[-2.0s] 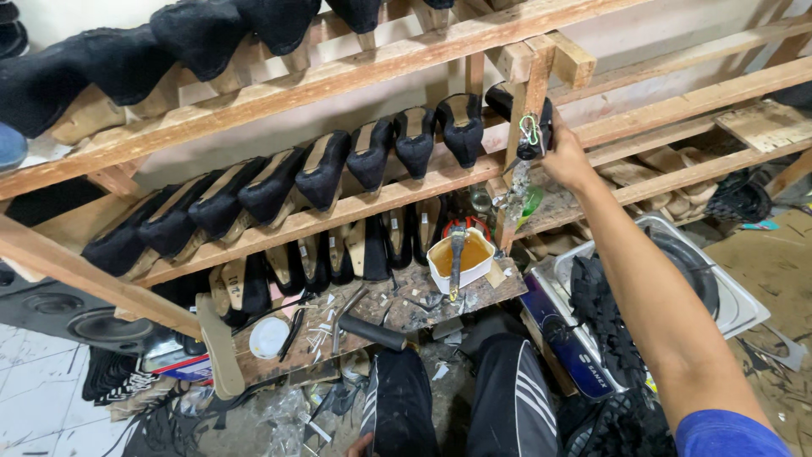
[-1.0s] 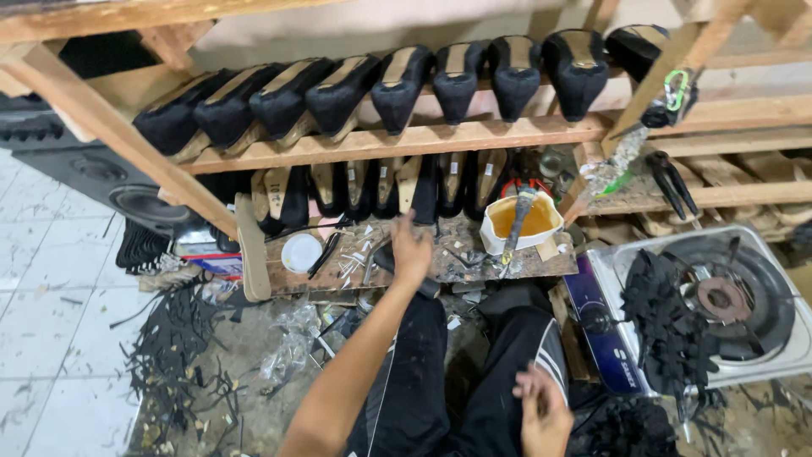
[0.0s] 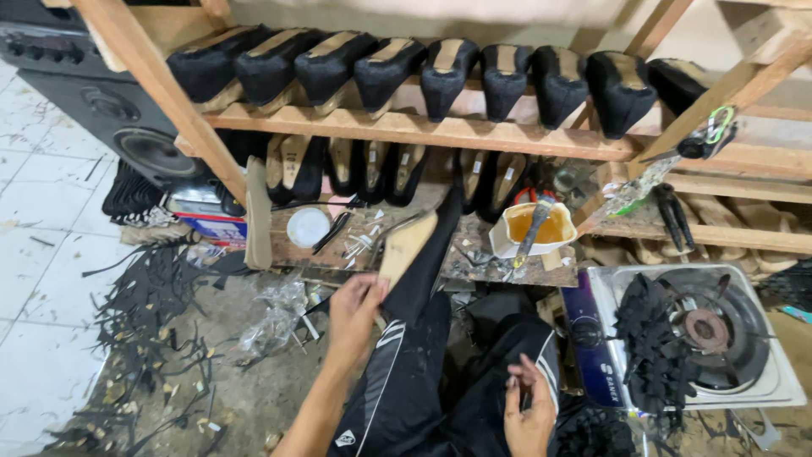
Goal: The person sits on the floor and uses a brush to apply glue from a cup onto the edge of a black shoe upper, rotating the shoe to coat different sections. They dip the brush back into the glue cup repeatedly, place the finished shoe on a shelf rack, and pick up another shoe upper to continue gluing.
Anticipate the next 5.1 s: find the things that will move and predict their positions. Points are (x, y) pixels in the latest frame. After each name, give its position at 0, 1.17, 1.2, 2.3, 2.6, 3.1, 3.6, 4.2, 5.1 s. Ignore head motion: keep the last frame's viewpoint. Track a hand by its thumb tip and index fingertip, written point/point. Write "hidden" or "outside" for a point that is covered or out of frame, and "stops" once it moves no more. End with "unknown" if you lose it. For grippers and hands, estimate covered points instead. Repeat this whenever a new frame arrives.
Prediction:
black shoe upper on a numbered wooden last: (416, 258) (390, 360) (388, 359) (398, 378) (397, 375) (426, 352) (433, 363) (430, 364) (420, 352)
glue brush with yellow-tipped handle: (532, 234) (543, 218) (541, 221) (558, 212) (570, 216) (577, 338) (542, 376) (548, 381) (523, 440)
left hand: (383, 287)/(384, 283) (346, 338)/(414, 329) (344, 336)/(412, 328) (367, 353)/(409, 348) (369, 347)/(413, 345) (397, 328)/(444, 329) (411, 348)/(437, 325) (404, 355)/(424, 321) (389, 348)/(416, 312)
right hand: (513, 376)/(524, 351) (557, 225)/(540, 212) (554, 227)/(537, 214) (542, 227)/(557, 222) (564, 229)/(575, 227) (522, 323)/(531, 309) (492, 344)/(501, 327) (498, 348)/(502, 333) (472, 389)/(481, 377)

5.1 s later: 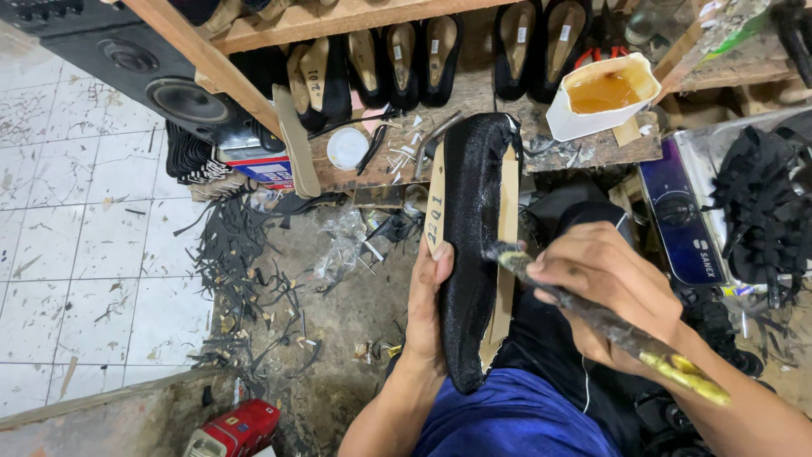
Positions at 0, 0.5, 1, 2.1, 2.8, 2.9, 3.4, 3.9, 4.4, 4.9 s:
black shoe upper on a numbered wooden last: (477, 249) (470, 243) (469, 242) (449, 268) (471, 225) (474, 224) (462, 227) (466, 227) (456, 227) (466, 230)
glue brush with yellow-tipped handle: (605, 322) (597, 352) (561, 363) (621, 70) (641, 223) (627, 245) (633, 235) (620, 239) (599, 333) (587, 351)
left hand: (442, 248)/(467, 210) (436, 242)/(466, 205) (433, 242)/(465, 207) (412, 273)/(414, 224) (444, 239)/(436, 182) (452, 244)/(440, 182) (445, 253)/(430, 179) (440, 254)/(432, 179) (432, 247)/(423, 182) (432, 237)/(431, 182)
right hand: (540, 278)/(549, 263) (534, 295)/(533, 281) (529, 334)/(524, 304) (607, 96)/(627, 88) (568, 233)/(573, 213) (545, 240)/(554, 218) (544, 243)/(544, 220) (529, 247)/(536, 225) (512, 296)/(520, 276) (513, 316)/(509, 287)

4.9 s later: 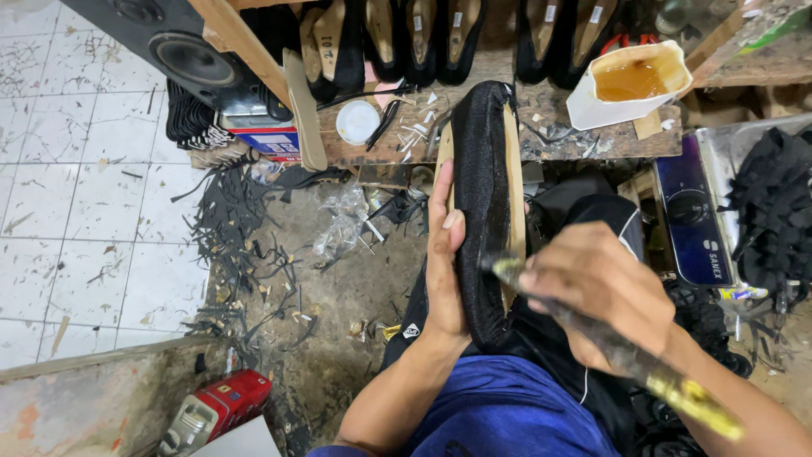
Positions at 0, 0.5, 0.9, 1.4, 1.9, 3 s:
black shoe upper on a numbered wooden last: (485, 213) (484, 213) (488, 214) (495, 210) (549, 249) (441, 252)
glue brush with yellow-tipped handle: (609, 343) (587, 368) (582, 361) (563, 356) (624, 127) (660, 62)
left hand: (451, 217)/(450, 161) (446, 211)/(453, 161) (447, 210)/(456, 159) (452, 217)/(472, 157) (546, 278)/(531, 199) (473, 280)/(411, 232)
right hand: (531, 303)/(532, 273) (523, 320)/(523, 297) (532, 328)/(524, 301) (521, 320)/(515, 302) (655, 130)/(623, 128) (635, 91)/(657, 88)

